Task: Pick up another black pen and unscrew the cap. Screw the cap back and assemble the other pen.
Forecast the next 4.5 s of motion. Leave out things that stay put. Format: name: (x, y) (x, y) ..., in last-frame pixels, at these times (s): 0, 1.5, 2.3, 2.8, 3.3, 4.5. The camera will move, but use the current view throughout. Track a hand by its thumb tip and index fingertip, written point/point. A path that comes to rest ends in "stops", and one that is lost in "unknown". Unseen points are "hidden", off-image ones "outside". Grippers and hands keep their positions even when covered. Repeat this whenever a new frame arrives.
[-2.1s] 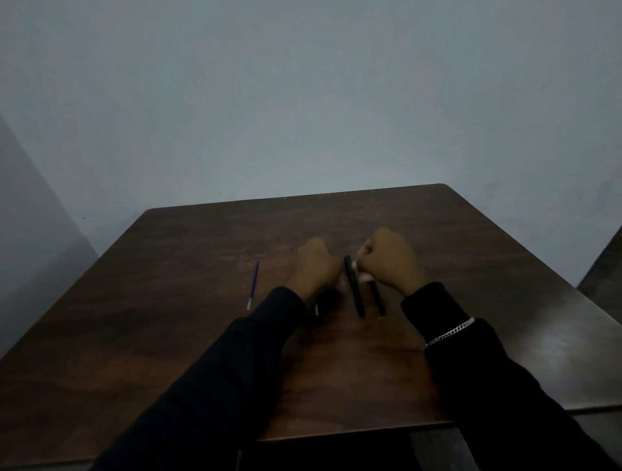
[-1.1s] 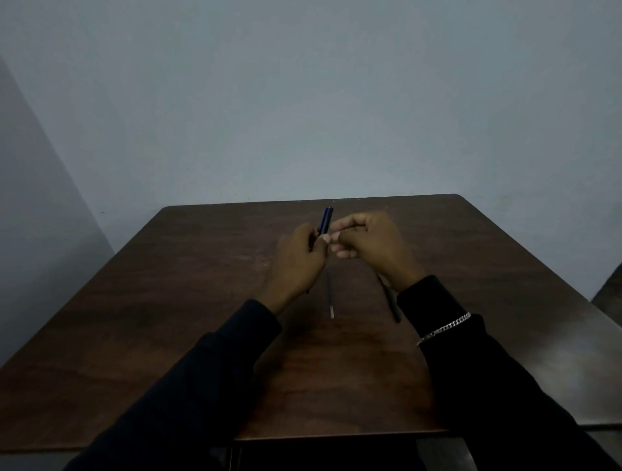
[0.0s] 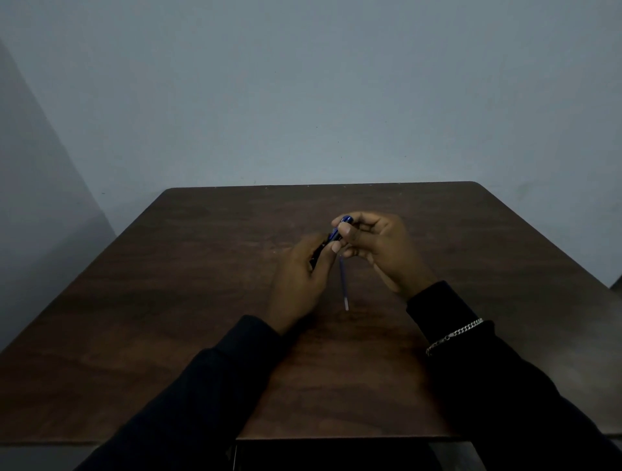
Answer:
black pen barrel: (317, 255) (317, 260) (314, 259) (318, 264) (318, 264) (311, 268)
dark pen cap: (341, 227) hidden hidden (373, 279) stops
blue pen tip section: hidden (336, 244) (332, 240) (340, 247) (341, 248) (338, 259)
left hand: (334, 243)/(342, 246) (334, 249)/(328, 264) (329, 247)/(325, 260) (331, 255)/(331, 267) (335, 253)/(329, 267) (328, 262)/(332, 269)
right hand: (340, 226)/(334, 225) (361, 227)/(355, 247) (358, 261)/(374, 262) (352, 217)/(355, 247) (345, 229)/(352, 257) (332, 240)/(341, 261)

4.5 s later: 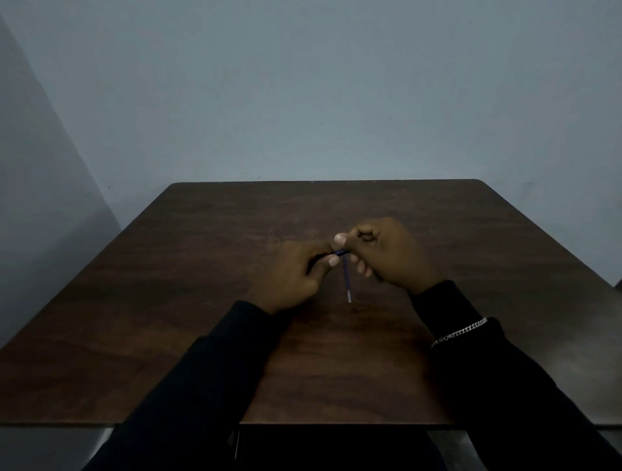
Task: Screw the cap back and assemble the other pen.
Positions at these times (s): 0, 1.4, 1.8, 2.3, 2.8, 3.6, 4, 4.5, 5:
blue pen tip section: (342, 252) (340, 244) (349, 237) (352, 231) (392, 204) (375, 256) (377, 262) (379, 269) (383, 271)
left hand: (332, 255)/(336, 261) (331, 247)/(327, 262) (331, 247)/(328, 261) (334, 243)/(341, 246) (323, 238)/(326, 253) stops
right hand: (337, 232)/(345, 253) (340, 237)/(337, 226) (340, 249)/(339, 224) (348, 236)/(345, 226) (390, 203)/(392, 190) (373, 260)/(384, 256) (376, 259)/(385, 257) (385, 258)/(392, 253) (343, 228)/(340, 227)

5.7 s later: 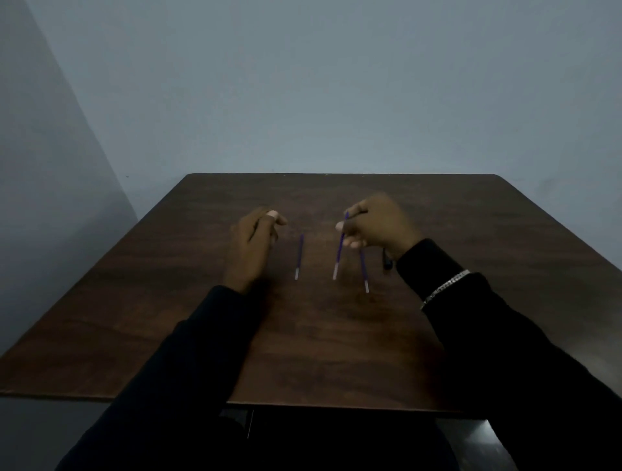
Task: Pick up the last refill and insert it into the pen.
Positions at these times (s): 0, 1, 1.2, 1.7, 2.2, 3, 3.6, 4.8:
black pen barrel: hidden hidden hidden (300, 232) (309, 234) (312, 234) stops
blue ink refill: (363, 269) (363, 269) (363, 269) (367, 275) (352, 213) (334, 211) (327, 226) (331, 224)
blue ink refill: (340, 248) (296, 256) (302, 263) stops
left hand: (269, 209)/(285, 229) (274, 217)/(287, 234) (281, 222)/(293, 240) (298, 229)/(297, 252) (307, 232)/(308, 253) (312, 232)/(320, 248) stops
right hand: (344, 227)/(346, 230) (317, 223)/(322, 228) (347, 221)/(352, 227) (362, 255)/(359, 256) (353, 206)/(349, 219) (331, 220)/(327, 212) (342, 218)/(340, 219) (398, 246)/(404, 247)

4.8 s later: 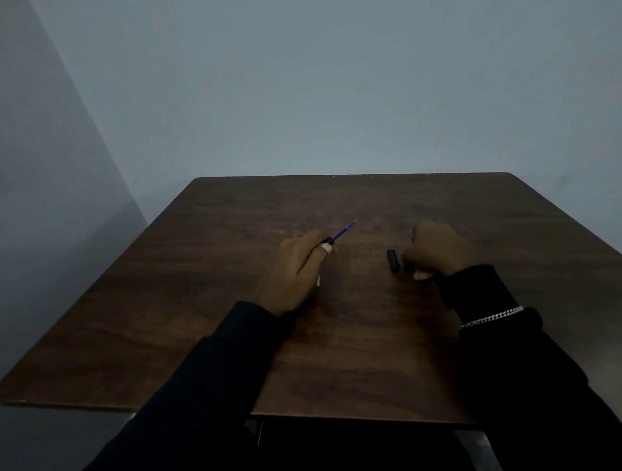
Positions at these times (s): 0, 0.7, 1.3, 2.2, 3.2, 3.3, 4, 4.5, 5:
black pen barrel: (326, 243) (326, 243) (326, 243) (325, 242) (317, 256) (316, 255) (318, 259) stops
blue pen tip section: hidden (391, 219) (367, 206) (364, 210) (342, 241) (340, 239) (340, 246) stops
right hand: (408, 250)/(415, 251) (392, 224)/(393, 218) (366, 207)/(367, 195) (363, 212)/(364, 201) (344, 221)/(358, 256) (345, 223)/(347, 237) (347, 236)/(350, 243) (345, 232)/(355, 249) (344, 229)/(359, 250)

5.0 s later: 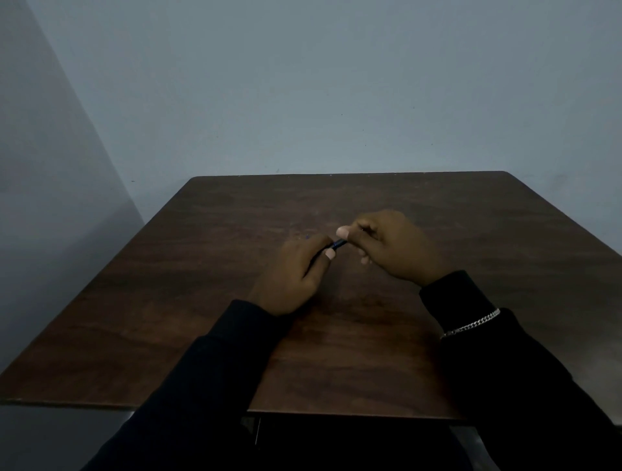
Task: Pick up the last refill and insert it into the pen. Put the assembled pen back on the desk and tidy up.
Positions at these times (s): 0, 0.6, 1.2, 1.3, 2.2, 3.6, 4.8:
black pen barrel: (317, 256) (318, 257) (312, 250) (312, 251) (313, 251) (383, 279) (413, 285)
dark pen cap: (390, 263) (390, 263) (390, 263) (388, 257) (369, 203) (389, 230) (406, 251)
blue pen tip section: (339, 243) (341, 243) (341, 224) (340, 226) (340, 226) hidden hidden
left hand: (330, 246)/(330, 254) (331, 245)/(330, 255) (324, 237)/(322, 254) (325, 238)/(322, 255) (328, 239)/(326, 253) (387, 248)/(379, 266) (404, 254)/(399, 259)
right hand: (340, 227)/(355, 248) (342, 227)/(361, 245) (375, 255)/(392, 253) (381, 262)/(393, 254) (368, 202)/(370, 187) (387, 233)/(391, 219) (412, 246)/(416, 246)

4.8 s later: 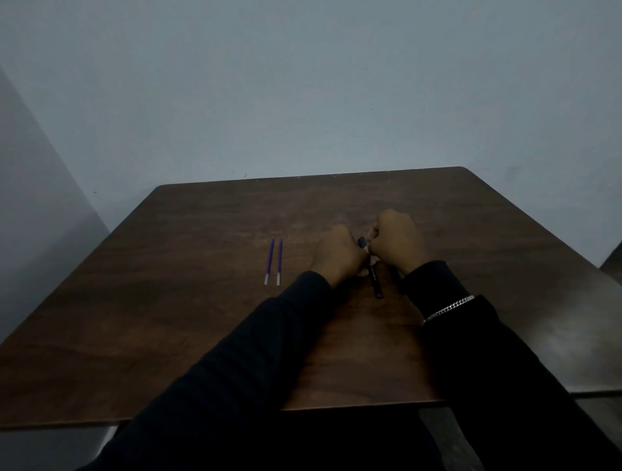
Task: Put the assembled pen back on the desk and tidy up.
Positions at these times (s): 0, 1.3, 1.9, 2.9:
blue ink refill: (269, 261) (270, 272) (315, 268) (329, 270)
blue ink refill: (280, 261) (279, 273) (329, 260) (339, 270)
left hand: (365, 251)/(361, 255) (269, 245)/(261, 255) (311, 264)/(305, 271) (325, 259)/(321, 270)
right hand: (372, 242)/(375, 241) (276, 246)/(285, 247) (324, 245)/(335, 260) (333, 243)/(347, 263)

